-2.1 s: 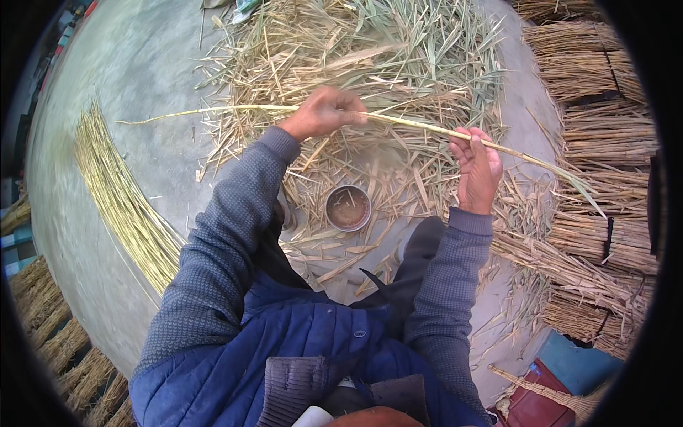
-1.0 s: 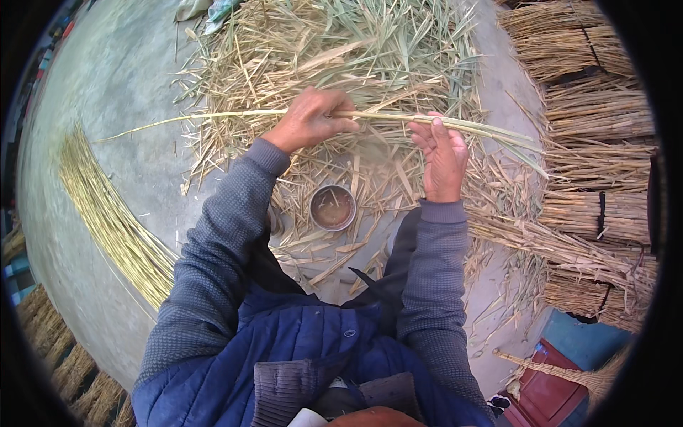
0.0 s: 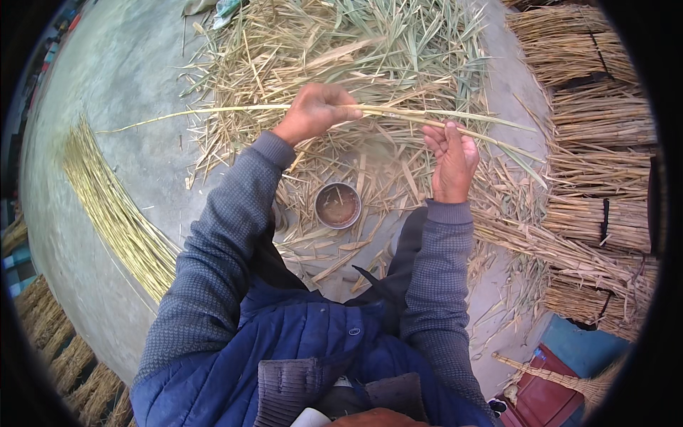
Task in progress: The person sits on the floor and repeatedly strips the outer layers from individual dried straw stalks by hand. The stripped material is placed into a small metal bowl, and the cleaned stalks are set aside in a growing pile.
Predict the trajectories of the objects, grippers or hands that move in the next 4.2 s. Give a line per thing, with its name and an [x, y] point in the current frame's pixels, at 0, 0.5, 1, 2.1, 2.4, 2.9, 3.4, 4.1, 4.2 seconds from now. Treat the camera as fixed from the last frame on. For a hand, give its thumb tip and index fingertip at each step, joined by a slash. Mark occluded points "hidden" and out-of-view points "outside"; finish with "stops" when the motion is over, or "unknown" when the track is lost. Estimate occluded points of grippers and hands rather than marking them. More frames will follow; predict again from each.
long yellow-green straw stalk: [320, 109] [320, 113] [315, 100] [309, 104] [310, 104] [305, 105] [308, 103] [315, 103] [314, 101]
green leafy straw sheath: hidden hidden hidden [451, 114] [381, 48] [288, 23] hidden hidden hidden
left hand: [359, 115]/[351, 111] [311, 72]/[301, 73] [344, 105]/[336, 102] [378, 124]/[373, 110] [355, 82]/[349, 80] [285, 51]/[281, 53] [384, 116]/[380, 110] stops
right hand: [451, 123]/[444, 122] [460, 128]/[456, 127] [465, 120]/[456, 126] [450, 119]/[441, 119] [450, 119]/[441, 121] [463, 125]/[456, 126] [459, 123]/[453, 119] stops

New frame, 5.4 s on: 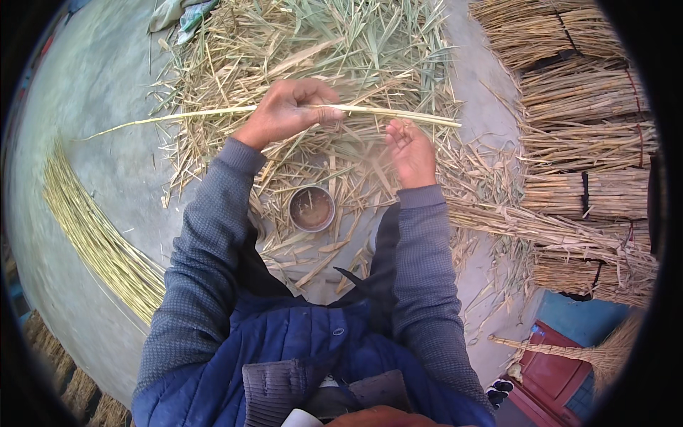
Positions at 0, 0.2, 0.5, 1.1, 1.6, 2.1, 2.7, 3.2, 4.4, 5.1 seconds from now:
long yellow-green straw stalk: [275, 108] [260, 107] [264, 109] [270, 111] [266, 113] [228, 114] [119, 224] hidden hidden hidden
left hand: [340, 117]/[333, 114] [334, 112]/[325, 106] [355, 121]/[348, 112] [362, 123]/[356, 112] [349, 112]/[340, 104] [352, 123]/[344, 120] [160, 234]/[158, 234] [126, 313]/[128, 313] [310, 212]/[307, 213] [287, 125]/[296, 115]
right hand: [406, 124]/[398, 122] [412, 126]/[411, 118] [418, 121]/[411, 112] [422, 125]/[412, 119] [411, 121]/[403, 116] [426, 119]/[417, 115] [387, 128]/[382, 120] [436, 134]/[431, 123] [498, 196]/[496, 191] [485, 211]/[481, 216]

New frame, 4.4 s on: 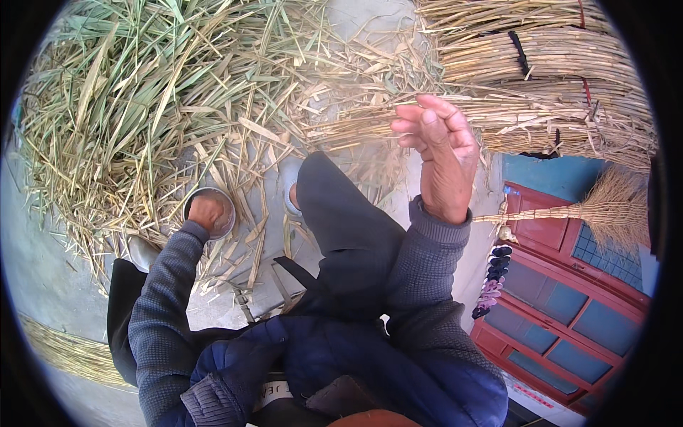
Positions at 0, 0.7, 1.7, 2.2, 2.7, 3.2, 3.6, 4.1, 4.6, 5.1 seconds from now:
long dry tan straw stalk: hidden hidden [294, 95] [255, 91] [228, 68] [208, 74] [217, 77] [246, 79] [216, 79] [196, 90]
left hand: [213, 211]/[212, 213] [120, 164]/[123, 146] [142, 193]/[136, 175] [42, 173]/[46, 173] [106, 171]/[96, 161] [119, 169]/[103, 147] [129, 150]/[124, 142] [66, 137]/[69, 136] [98, 160]/[89, 147] [91, 175]/[83, 173]
right hand: [422, 117]/[415, 105] [406, 108]/[404, 114] [227, 120]/[230, 99] [186, 115]/[192, 102] [135, 119]/[142, 111] [166, 85]/[165, 87] [196, 81]/[201, 72] [228, 72]/[227, 73] [214, 66]/[215, 65] [245, 54]/[246, 59]

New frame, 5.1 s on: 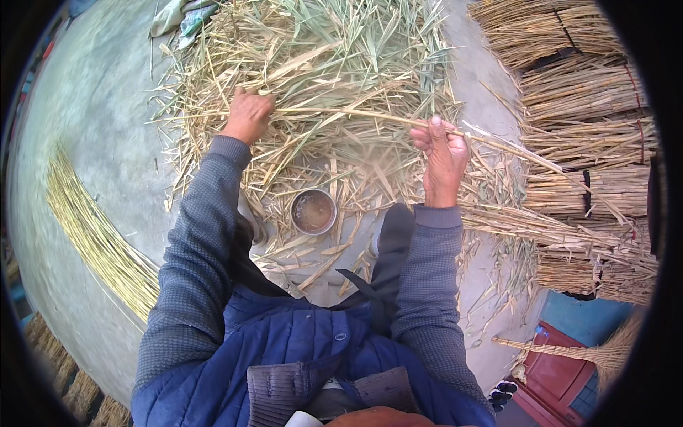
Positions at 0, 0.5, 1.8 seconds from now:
long dry tan straw stalk: [395, 120] [371, 108] [366, 114]
left hand: [277, 114]/[275, 108] [332, 114]/[326, 103] [273, 76]/[271, 76]
right hand: [435, 118]/[428, 120] [414, 114]/[408, 111] [416, 115]/[407, 121]

